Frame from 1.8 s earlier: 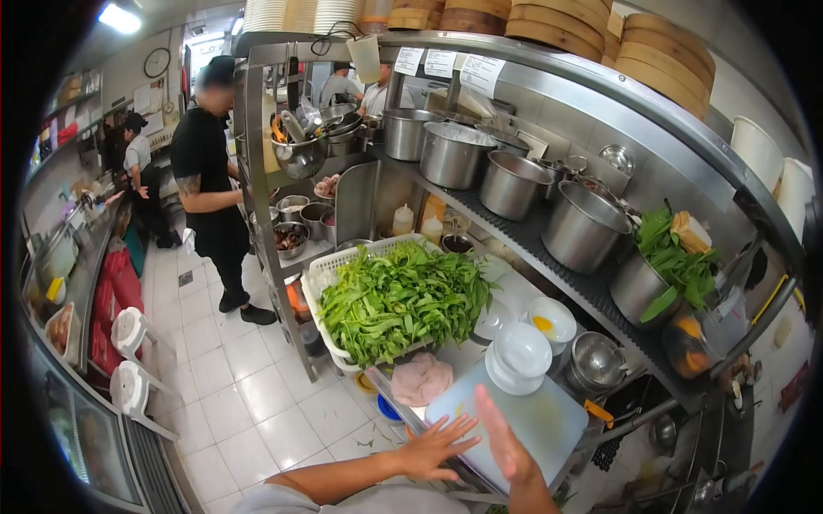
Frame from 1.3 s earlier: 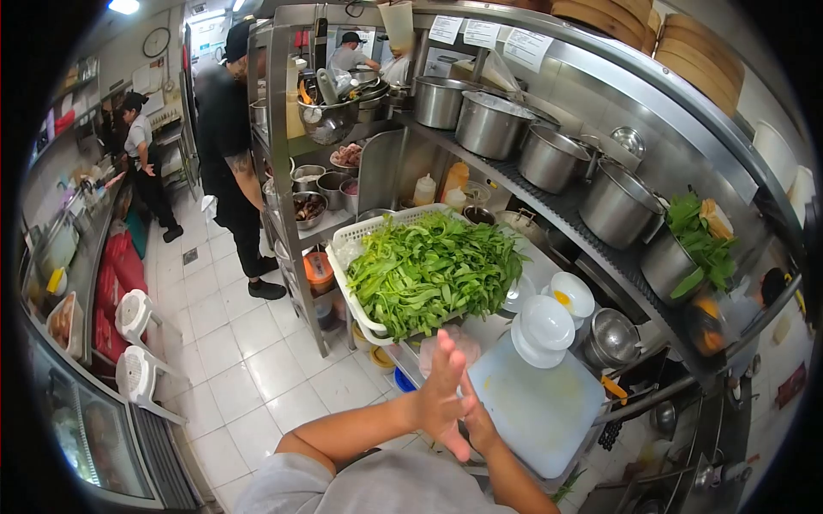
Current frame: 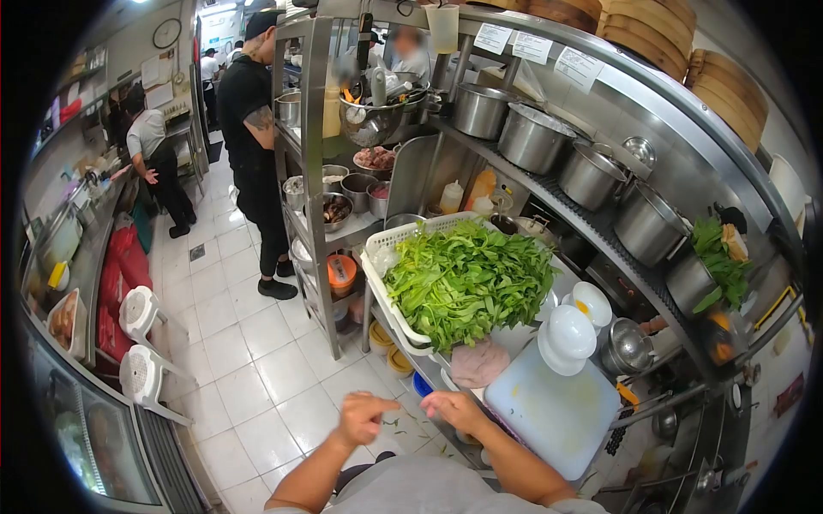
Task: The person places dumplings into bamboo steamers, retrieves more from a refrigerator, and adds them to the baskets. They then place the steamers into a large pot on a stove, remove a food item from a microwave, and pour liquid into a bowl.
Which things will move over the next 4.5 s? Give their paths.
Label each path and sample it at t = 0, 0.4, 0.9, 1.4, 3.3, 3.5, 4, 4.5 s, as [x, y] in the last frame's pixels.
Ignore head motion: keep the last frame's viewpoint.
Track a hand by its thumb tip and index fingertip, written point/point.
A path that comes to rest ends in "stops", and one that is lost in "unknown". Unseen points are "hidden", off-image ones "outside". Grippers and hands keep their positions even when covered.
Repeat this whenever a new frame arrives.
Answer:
light bamboo steamer basket: outside outside outside outside [600, 395] [585, 425] stops
dark bamboo steamer basket: [562, 14] [562, 14] [562, 14] [562, 14] hidden hidden [539, 389] [538, 390]
left hand: [376, 426]/[397, 403] [293, 340]/[320, 309] [472, 249]/[467, 228] [688, 162]/[677, 145] [584, 15]/outside [554, 56]/[535, 26] [527, 413]/[537, 407] [501, 420]/[504, 409]
right hand: [435, 394]/[425, 401] [411, 423]/[404, 428] [715, 219]/[723, 205] unknown

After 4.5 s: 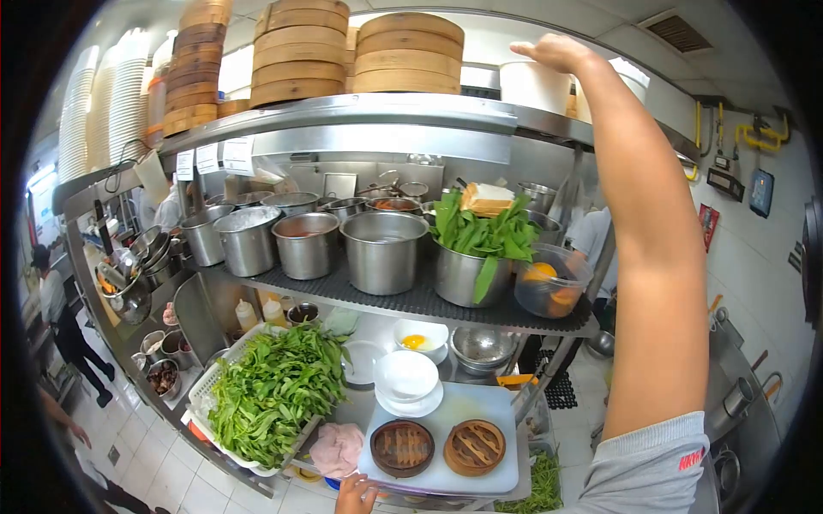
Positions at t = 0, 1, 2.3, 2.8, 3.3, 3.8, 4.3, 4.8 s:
translucent steamer liner sheet: hidden hidden [463, 421] [468, 443] [473, 445] stops
left hand: [375, 493]/[371, 482] [374, 492]/[375, 486] [453, 407]/[454, 405] [454, 418]/[459, 428] [474, 458]/[466, 449] [475, 463]/[471, 448] [438, 453]/[436, 434] [353, 460]/[355, 451]
right hand: [508, 45]/[536, 53] [535, 53]/[549, 59] [469, 399]/[473, 408] [479, 429]/[479, 427] [479, 431]/[486, 427] [507, 363]/[511, 350] [514, 55]/[523, 49] [508, 59]/[517, 51]

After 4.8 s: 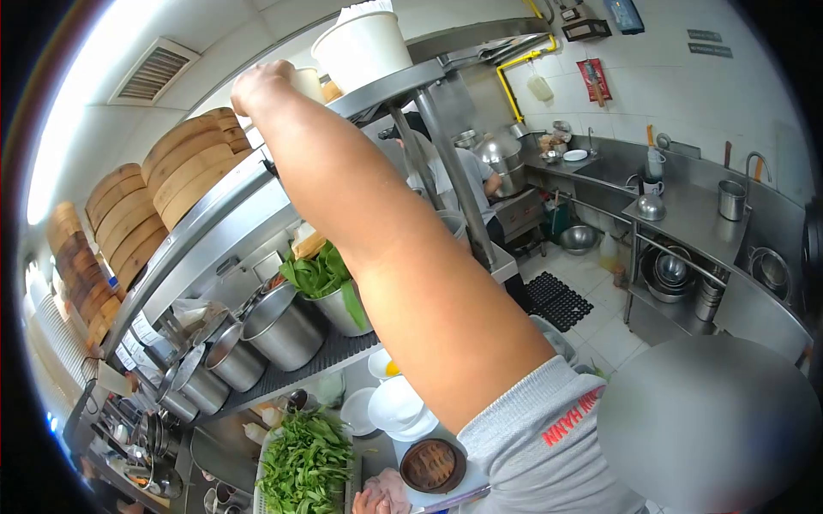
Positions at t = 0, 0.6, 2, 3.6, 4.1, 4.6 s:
left hand: [384, 505]/[381, 497] [387, 500]/[382, 494] [213, 270]/[197, 246] unknown
right hand: [246, 106]/[254, 89] [254, 70]/[251, 64] [263, 68]/[267, 62] unknown

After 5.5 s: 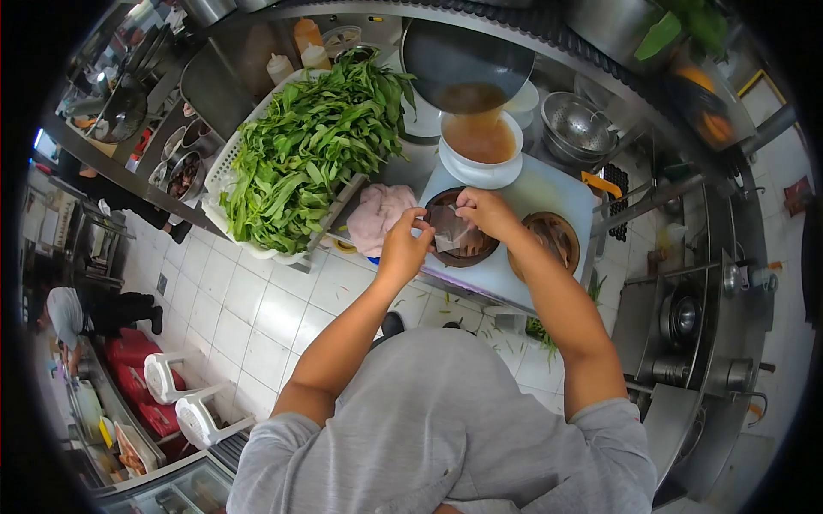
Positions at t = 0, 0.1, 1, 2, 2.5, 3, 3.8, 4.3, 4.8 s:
left hand: [433, 229]/[425, 212] [426, 233]/[420, 217] [453, 262]/[447, 240] outside outside outside outside outside outside
right hand: [459, 210]/[462, 205] [460, 210]/[463, 204] [552, 270]/[555, 262] outside outside outside outside outside outside

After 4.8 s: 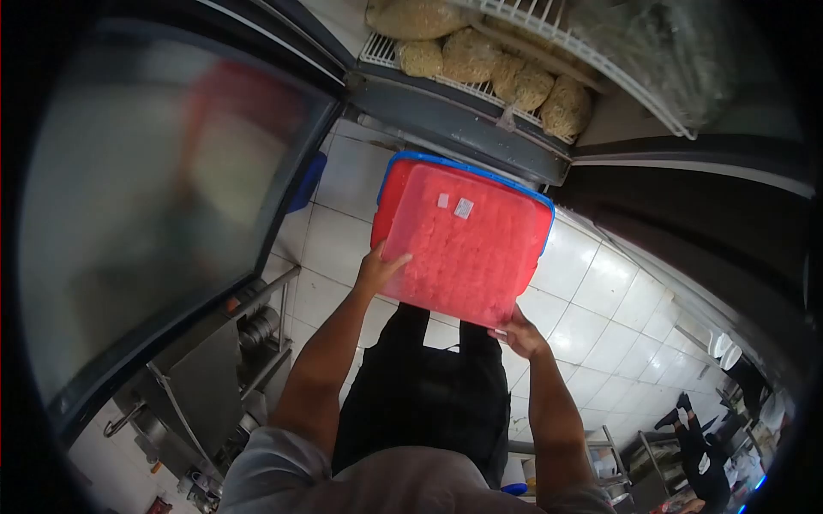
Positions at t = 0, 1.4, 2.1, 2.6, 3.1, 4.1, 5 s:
translucent red tray lid: [463, 244] [468, 228] [515, 48] [522, 49] [522, 49] [489, 75] [472, 51]
clear tray of dumplings: [463, 249] [469, 233] [469, 233] [469, 233] [475, 229] stops
left hand: [408, 255]/[397, 237] [407, 255]/[396, 255] [426, 7]/[439, 1] [433, 9]/[461, 15] [437, 176]/[436, 172] [465, 170]/[459, 158] [468, 169]/[469, 167]
right hand: [497, 325]/[500, 293] [496, 288]/[504, 284] [586, 213]/[582, 198] [466, 298]/[463, 294] [519, 230]/[535, 218] [571, 134]/[556, 122] [549, 106]/[532, 98]

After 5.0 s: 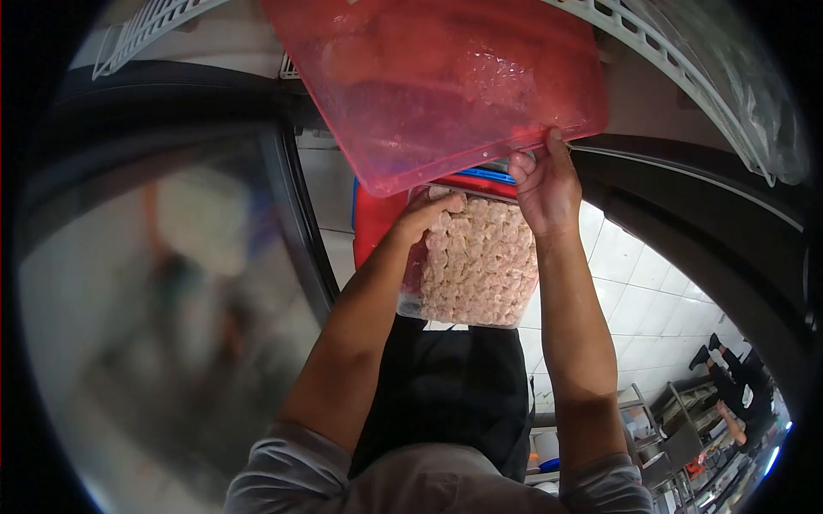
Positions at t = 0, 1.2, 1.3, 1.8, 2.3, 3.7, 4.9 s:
translucent red tray lid: [444, 87] [443, 96] [453, 98] [456, 111] [459, 109] [461, 113] [464, 123]
handful of raw dumplings: hidden [448, 206] [451, 213] [442, 207] [435, 223] [456, 229] [456, 225]
left hand: [460, 199]/[460, 190] [452, 214]/[439, 189] [452, 228]/[438, 202] [461, 206]/[437, 184] [462, 238]/[449, 206] [465, 241]/[456, 216] [480, 226]/[467, 201]
right hand: [561, 128]/[535, 116] [565, 131]/[540, 119] [573, 129]/[548, 117] stops

